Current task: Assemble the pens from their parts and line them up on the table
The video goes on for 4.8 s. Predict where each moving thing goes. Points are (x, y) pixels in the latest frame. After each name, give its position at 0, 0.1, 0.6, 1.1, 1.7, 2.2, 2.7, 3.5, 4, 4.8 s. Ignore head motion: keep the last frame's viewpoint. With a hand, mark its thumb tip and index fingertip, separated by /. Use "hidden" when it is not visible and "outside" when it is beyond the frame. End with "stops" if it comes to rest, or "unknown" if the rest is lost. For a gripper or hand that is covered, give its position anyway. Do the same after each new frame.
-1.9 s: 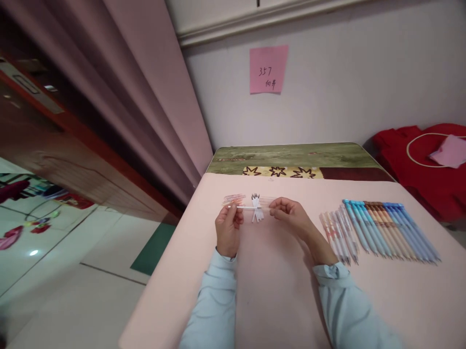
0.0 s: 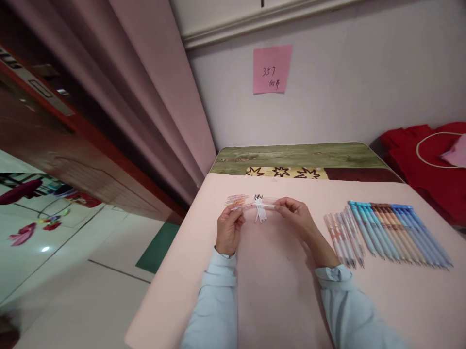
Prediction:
clear pen barrel: (269, 207) (269, 208) (262, 208) (259, 210) (257, 210) (256, 210) (257, 211) (243, 211) (276, 224) (336, 249)
pink patterned pen top: (239, 208) (239, 208) (238, 204) (239, 206) (236, 207) (237, 205) (237, 205) (228, 201) hidden hidden
left hand: (242, 209)/(239, 205) (242, 208)/(239, 207) (237, 203)/(238, 204) (243, 204)/(244, 206) (242, 204)/(241, 206) (243, 204)/(242, 206) (244, 204)/(243, 205) (234, 201)/(234, 201) (355, 216)/(339, 200) (307, 204)/(304, 201)
right hand: (276, 207)/(276, 209) (273, 208)/(274, 209) (264, 212)/(269, 208) (262, 211)/(266, 213) (261, 212)/(265, 214) (262, 209)/(264, 217) (258, 215)/(263, 215) (268, 202)/(266, 214) (291, 195)/(280, 204) (286, 201)/(282, 209)

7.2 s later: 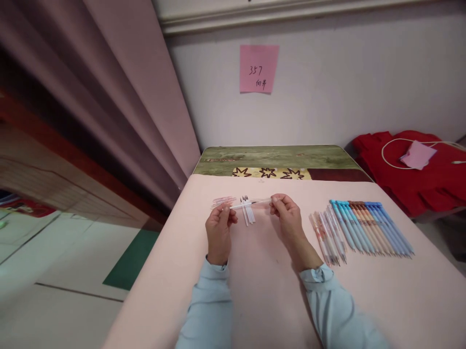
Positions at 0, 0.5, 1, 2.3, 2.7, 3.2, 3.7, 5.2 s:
clear pen barrel: (264, 201) (260, 204) (257, 210) (261, 204) (259, 208) (259, 208) (253, 211) (246, 213)
white pen refill: (241, 206) (244, 207) (249, 206) (252, 204) (250, 207) (249, 208) hidden hidden
right hand: (274, 199)/(273, 200) (266, 203)/(266, 203) (254, 215)/(253, 213) (268, 205)/(266, 204) (266, 207)/(265, 206) (266, 207)/(265, 207) (258, 214)/(258, 210) (249, 217)/(249, 219)

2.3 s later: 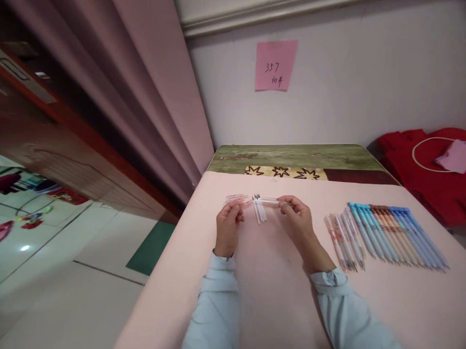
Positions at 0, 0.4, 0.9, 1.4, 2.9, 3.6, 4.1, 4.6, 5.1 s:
clear pen barrel: (273, 202) (272, 205) (271, 205) (266, 208) (258, 210) (256, 209) (277, 222) (309, 237) (337, 251)
pink patterned pen top: (242, 205) (243, 206) (243, 206) (241, 208) (238, 202) (236, 203) (263, 198) hidden hidden
left hand: (240, 205)/(242, 206) (241, 207)/(244, 206) (242, 207)/(244, 207) (240, 204)/(238, 204) (247, 205)/(249, 206) (248, 205)/(249, 208) (275, 204)/(272, 199) (355, 226)/(344, 212) (280, 203)/(278, 202)
right hand: (280, 203)/(279, 202) (278, 204)/(277, 204) (278, 205)/(278, 205) (270, 211)/(271, 208) (261, 213)/(261, 216) (261, 213)/(261, 217) (265, 207)/(266, 218) (299, 201)/(297, 210) (278, 203)/(275, 207)

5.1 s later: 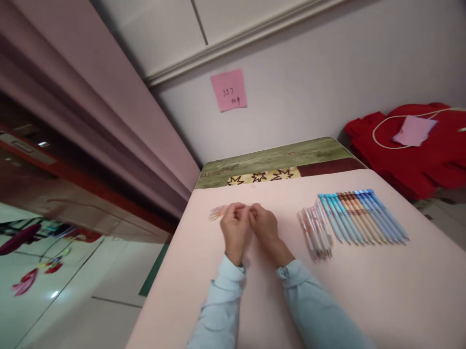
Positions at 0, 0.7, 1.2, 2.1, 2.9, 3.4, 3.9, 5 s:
white pen refill: hidden hidden (188, 228) (188, 228) (194, 225) (177, 224) (174, 224) (197, 212)
left hand: (247, 210)/(246, 210) (214, 225)/(214, 216) (214, 225)/(216, 220) (214, 226)/(215, 223) (227, 228)/(226, 229) (219, 220)/(219, 221) (219, 220)/(220, 219) (207, 220)/(208, 219)
right hand: (251, 210)/(251, 214) (257, 214)/(256, 211) (244, 226)/(247, 222) (251, 216)/(253, 213) (255, 215)/(255, 212) (253, 214)/(253, 211) (250, 210)/(251, 209) (243, 216)/(246, 214)

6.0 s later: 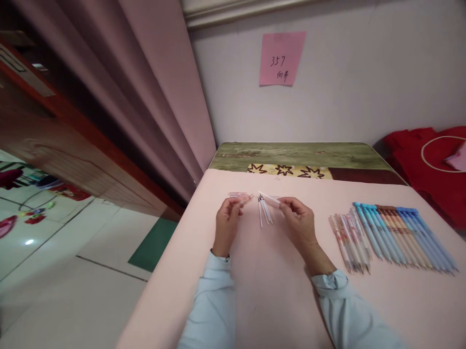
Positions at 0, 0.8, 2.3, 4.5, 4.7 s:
clear pen barrel: (274, 201) (269, 206) (259, 211) hidden (337, 250)
white pen refill: (266, 197) (259, 204) hidden hidden hidden
right hand: (282, 204)/(279, 203) (277, 209)/(274, 207) (264, 215)/(266, 212) unknown

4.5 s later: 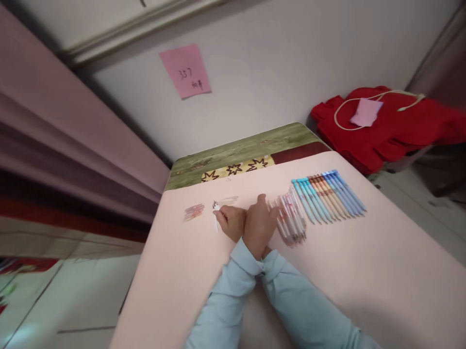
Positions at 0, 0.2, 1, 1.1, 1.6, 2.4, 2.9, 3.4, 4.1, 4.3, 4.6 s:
clear pen barrel: hidden hidden (228, 210) (228, 210) (227, 210) (222, 207) (220, 206) (217, 212) (218, 210) stops
white pen refill: (216, 223) (216, 223) (216, 223) (216, 223) (216, 220) (198, 215) (201, 219) (205, 218) (214, 204) (213, 203) (215, 210)

